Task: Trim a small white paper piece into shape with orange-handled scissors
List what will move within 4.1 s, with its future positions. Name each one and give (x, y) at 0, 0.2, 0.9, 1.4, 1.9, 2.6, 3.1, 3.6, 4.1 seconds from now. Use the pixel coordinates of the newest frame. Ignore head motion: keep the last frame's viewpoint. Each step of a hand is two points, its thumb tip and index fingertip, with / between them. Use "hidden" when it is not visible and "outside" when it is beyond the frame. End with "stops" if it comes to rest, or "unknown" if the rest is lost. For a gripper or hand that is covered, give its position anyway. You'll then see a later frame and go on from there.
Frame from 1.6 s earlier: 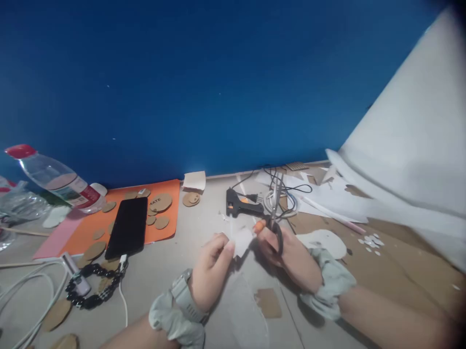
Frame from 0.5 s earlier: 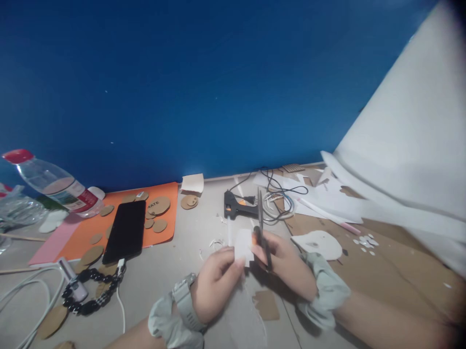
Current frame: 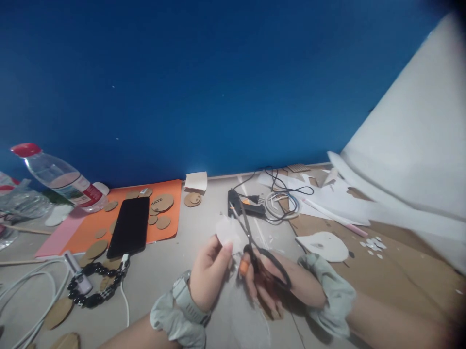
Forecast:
black and orange scissors: (253, 247) (249, 264) (249, 267) (248, 266) (248, 264) (248, 266) (264, 235) (265, 240) (273, 229)
small white paper piece: (230, 234) (222, 236) (228, 246) (226, 243) (225, 241) (212, 232) (247, 261) (248, 255) (250, 247)
left hand: (232, 240)/(239, 239) (224, 237)/(231, 232) (233, 244)/(240, 252) (230, 240)/(234, 255) (228, 238)/(230, 261) (216, 237)/(221, 258) (246, 255)/(253, 274) (239, 246)/(242, 268) (247, 258)/(247, 276)
right hand: (257, 250)/(247, 276) (256, 280)/(240, 287) (252, 286)/(243, 292) (252, 280)/(249, 292) (250, 281)/(251, 289) (245, 284)/(245, 286) (249, 255)/(258, 258) (247, 256)/(253, 257) (254, 238)/(257, 241)

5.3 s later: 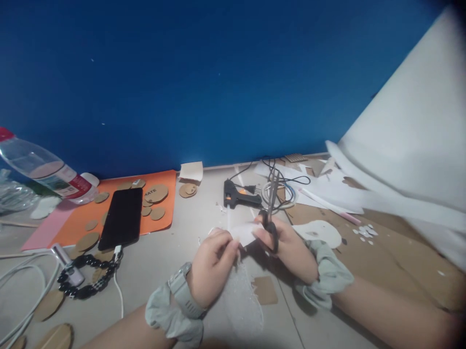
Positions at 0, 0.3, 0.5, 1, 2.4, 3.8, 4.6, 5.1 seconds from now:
black and orange scissors: (269, 217) (256, 235) (247, 247) (247, 257) (246, 255) (243, 252) stops
small white paper piece: (244, 234) (223, 216) (215, 214) (230, 225) (227, 230) stops
left hand: (237, 236)/(237, 257) (214, 225)/(220, 241) (204, 223)/(213, 237) (221, 230)/(228, 248) (225, 231)/(229, 249) (223, 228)/(228, 245) stops

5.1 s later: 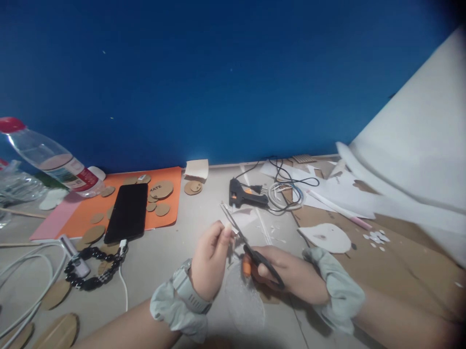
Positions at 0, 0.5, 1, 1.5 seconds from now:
left hand: (229, 226)/(232, 243) (227, 225)/(234, 238) (235, 229)/(240, 228) (232, 229)/(237, 238)
right hand: (255, 267)/(249, 279) (254, 265)/(249, 276) (251, 262)/(249, 273) (265, 267)/(242, 276)

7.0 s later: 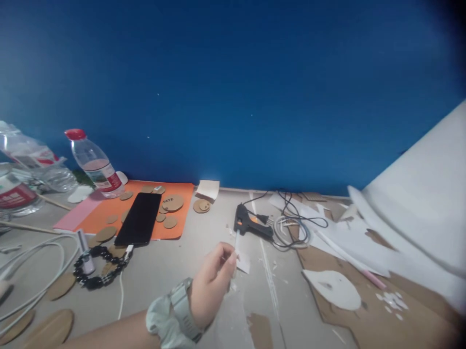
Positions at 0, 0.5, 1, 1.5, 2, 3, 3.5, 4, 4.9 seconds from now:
black and orange scissors: hidden hidden hidden (272, 263) (272, 258) (271, 258) (245, 274) (243, 278) (264, 254)
small white paper piece: (237, 253) (237, 253) (233, 250) (249, 264) (249, 262) (246, 264) (234, 256) (234, 258) (239, 260)
left hand: (236, 252)/(237, 264) (237, 253)/(238, 264) (233, 248)/(237, 260) (246, 267)/(251, 276) (246, 266)/(252, 277) (244, 264)/(246, 277) (228, 253)/(232, 265) (230, 253)/(234, 264) (236, 257)/(236, 270)

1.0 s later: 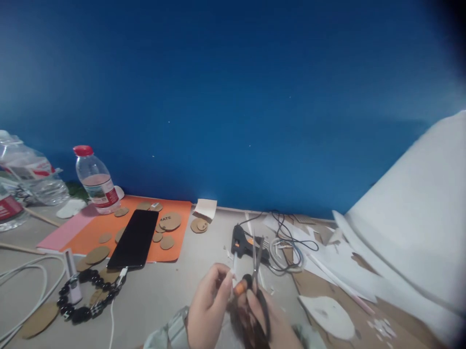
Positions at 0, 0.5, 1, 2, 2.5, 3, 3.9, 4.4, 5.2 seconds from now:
black and orange scissors: hidden (269, 289) (269, 284) (268, 284) (244, 302) (242, 306) (262, 280) (265, 280) (265, 282)
small white paper piece: (232, 275) (247, 290) (247, 288) (244, 290) (233, 281) (233, 284) (238, 286) (244, 291) (243, 290)
left hand: (233, 273)/(236, 286) (244, 293)/(249, 304) (245, 292)/(250, 305) (243, 290)/(245, 305) (228, 278)/(232, 291) (229, 279)/(233, 290) (235, 283)/(235, 297) (244, 292)/(244, 307) (244, 293)/(242, 311)

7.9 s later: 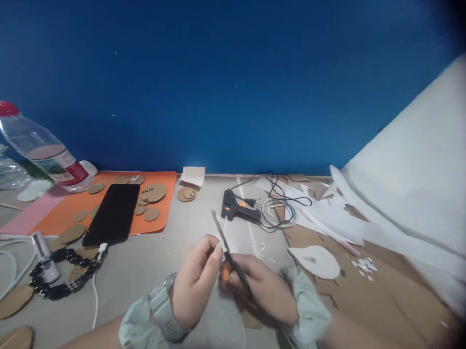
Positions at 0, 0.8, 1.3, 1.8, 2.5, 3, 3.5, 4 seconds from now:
black and orange scissors: (229, 259) (253, 243) (253, 242) (254, 242) (254, 242) (255, 242) (254, 242) (238, 247)
small white paper piece: (221, 247) (229, 253) (230, 254) (231, 253) (229, 251) (229, 250) (230, 252) (222, 248)
left hand: (221, 245)/(222, 264) (230, 253)/(232, 270) (231, 254)/(234, 271) (230, 253)/(233, 269) (228, 251)/(231, 264) (228, 252)/(228, 265) (229, 253)/(231, 265) (218, 245)/(224, 255)
right hand: (222, 270)/(229, 282) (228, 252)/(236, 257) (231, 248)/(235, 251) (230, 247)/(235, 252) (231, 248)/(235, 253) (232, 247)/(236, 253) (232, 248)/(236, 251) (233, 251)/(235, 271)

